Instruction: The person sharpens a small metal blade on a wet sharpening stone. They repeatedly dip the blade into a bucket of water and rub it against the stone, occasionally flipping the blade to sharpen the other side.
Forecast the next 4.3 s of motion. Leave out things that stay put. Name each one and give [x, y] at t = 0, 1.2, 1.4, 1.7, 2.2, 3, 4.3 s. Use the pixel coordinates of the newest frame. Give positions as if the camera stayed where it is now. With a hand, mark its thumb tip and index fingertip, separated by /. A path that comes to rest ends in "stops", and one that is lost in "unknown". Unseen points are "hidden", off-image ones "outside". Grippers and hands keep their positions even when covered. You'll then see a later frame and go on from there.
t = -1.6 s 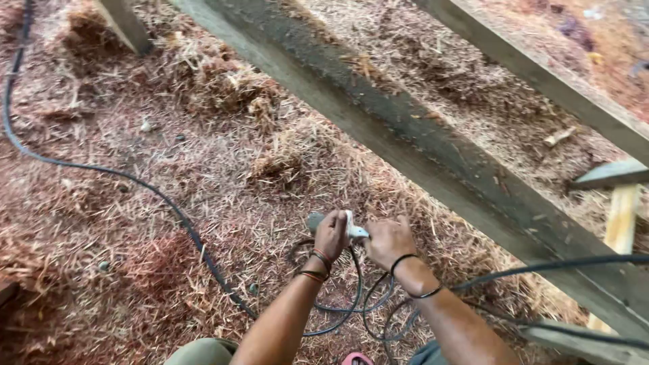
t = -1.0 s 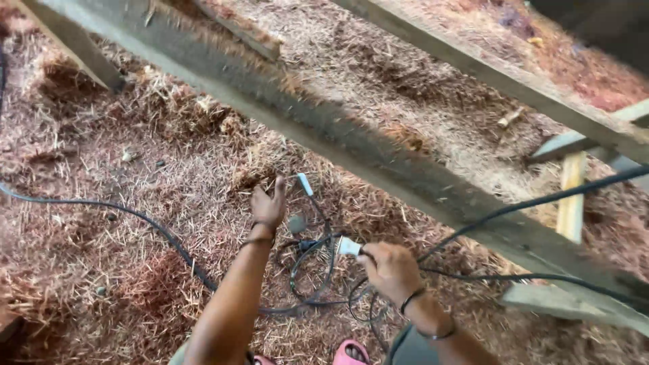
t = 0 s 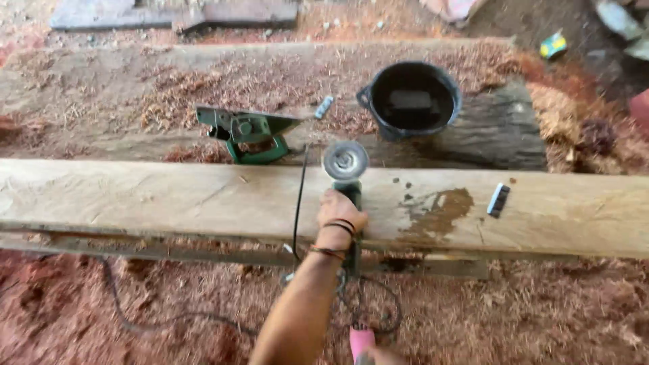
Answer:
green angle grinder: [346, 198] outside outside outside outside outside outside
left hand: [370, 212]/[327, 193] outside outside outside outside outside outside
right hand: outside/[369, 345] outside outside outside unknown

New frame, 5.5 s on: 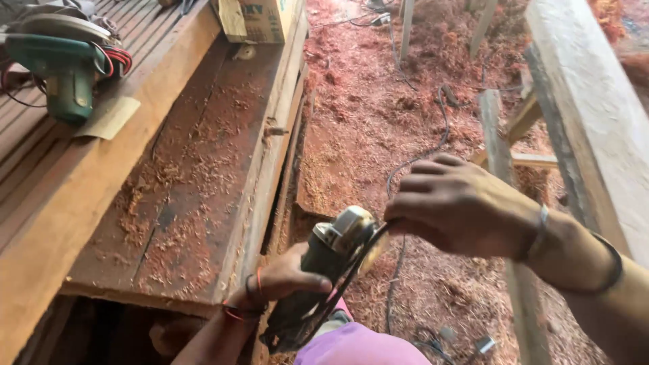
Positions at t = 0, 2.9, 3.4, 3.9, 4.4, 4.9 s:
right hand: [392, 240]/[395, 223] [324, 259]/[344, 259] [424, 345]/[414, 346] outside outside outside

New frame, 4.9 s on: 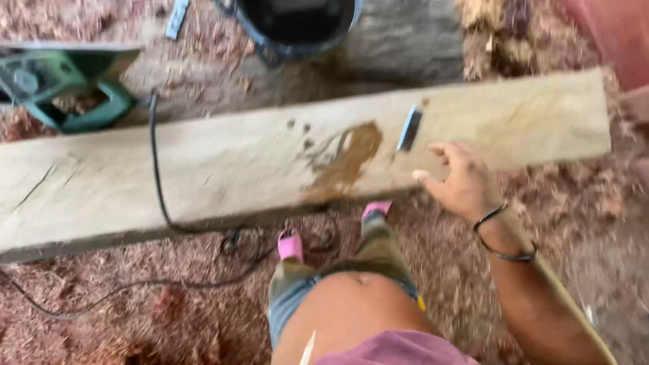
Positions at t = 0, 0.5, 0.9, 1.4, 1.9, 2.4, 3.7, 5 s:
small metal planer blade: [410, 129] [410, 129] [407, 125] [411, 125] [439, 118] [479, 96] [478, 89] [513, 67]
left hand: [374, 245]/[374, 219] [379, 265]/[367, 274] [428, 226]/[392, 213] [289, 61]/[264, 54] [301, 8]/outside outside outside/[306, 0] outside
right hand: [420, 174]/[436, 149] [423, 146]/[439, 87] [421, 142]/[432, 90] [421, 139]/[435, 88] [451, 115]/[447, 94] [524, 78]/[468, 78] [528, 68]/[465, 81] [589, 41]/[519, 53]

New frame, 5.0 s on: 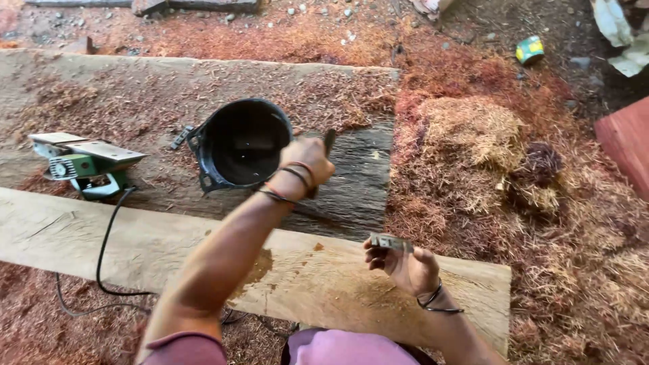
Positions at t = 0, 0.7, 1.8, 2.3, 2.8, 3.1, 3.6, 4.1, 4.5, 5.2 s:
small metal planer blade: [390, 242] [443, 224] [259, 144] [271, 141] [286, 138] [334, 168] [355, 179] [359, 179] [360, 186] [361, 159]
dark rectangular sharpening stone: [323, 157] [376, 167] hidden [360, 175] stops
left hand: [326, 163]/[317, 158] [387, 182]/[361, 156] [253, 183]/[254, 180] [230, 183]/[221, 175] [283, 148]/[286, 142] [336, 165]/[340, 167] [358, 187]/[360, 189] [269, 194]/[266, 183] [173, 220]/[166, 219] [178, 220]/[166, 218]
right hand: [417, 250]/[373, 238] [472, 233]/[424, 219] [255, 158]/[273, 130] [251, 171]/[269, 155] [291, 131]/[287, 156] [325, 178]/[342, 134] [337, 201]/[357, 169] [348, 189]/[364, 177] [350, 198]/[366, 189] [350, 175]/[364, 169]

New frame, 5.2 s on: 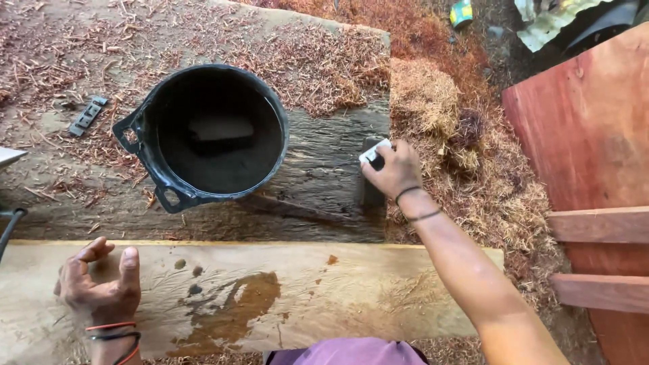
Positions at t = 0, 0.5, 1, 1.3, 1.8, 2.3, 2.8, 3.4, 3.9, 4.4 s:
small metal planer blade: [374, 152] [371, 194] [372, 156] [373, 161] [370, 187] [376, 162] [370, 180] [370, 156] [374, 189] [386, 149]
right hand: [363, 172]/[376, 164] [364, 192]/[378, 180] [362, 177]/[376, 164] [362, 181]/[377, 168] [362, 195]/[377, 181] [363, 182]/[378, 167] [361, 191]/[377, 176] [360, 175]/[375, 164] [366, 190]/[381, 173] [375, 167]/[389, 160]

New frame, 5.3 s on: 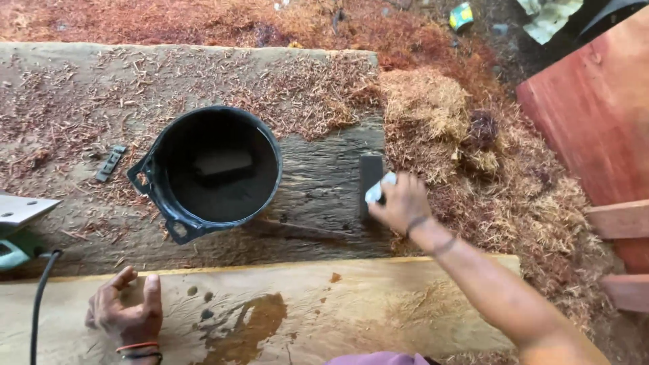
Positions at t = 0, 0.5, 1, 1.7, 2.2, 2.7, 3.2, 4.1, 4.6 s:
small metal planer blade: [379, 189] [377, 170] [377, 197] [380, 206] [384, 170] [375, 193] [379, 163] [373, 202] [365, 175]
black plastic bucket: [216, 166] [211, 167] [224, 171] [263, 173] stops
left hand: [154, 278]/[133, 278] [176, 205]/[184, 208] [196, 212]/[197, 221] [236, 210]/[234, 229] [183, 242]/[174, 237] [158, 267]/[138, 263] [164, 265]/[144, 260] [167, 266]/[143, 258] [169, 267]/[146, 257]
right hand: [369, 198]/[384, 187] [367, 189]/[384, 177] [368, 205]/[383, 191] [370, 210]/[384, 191] [372, 190]/[389, 177] [367, 202]/[384, 187] [367, 184]/[385, 175] [363, 206]/[381, 190] [354, 195]/[370, 182]

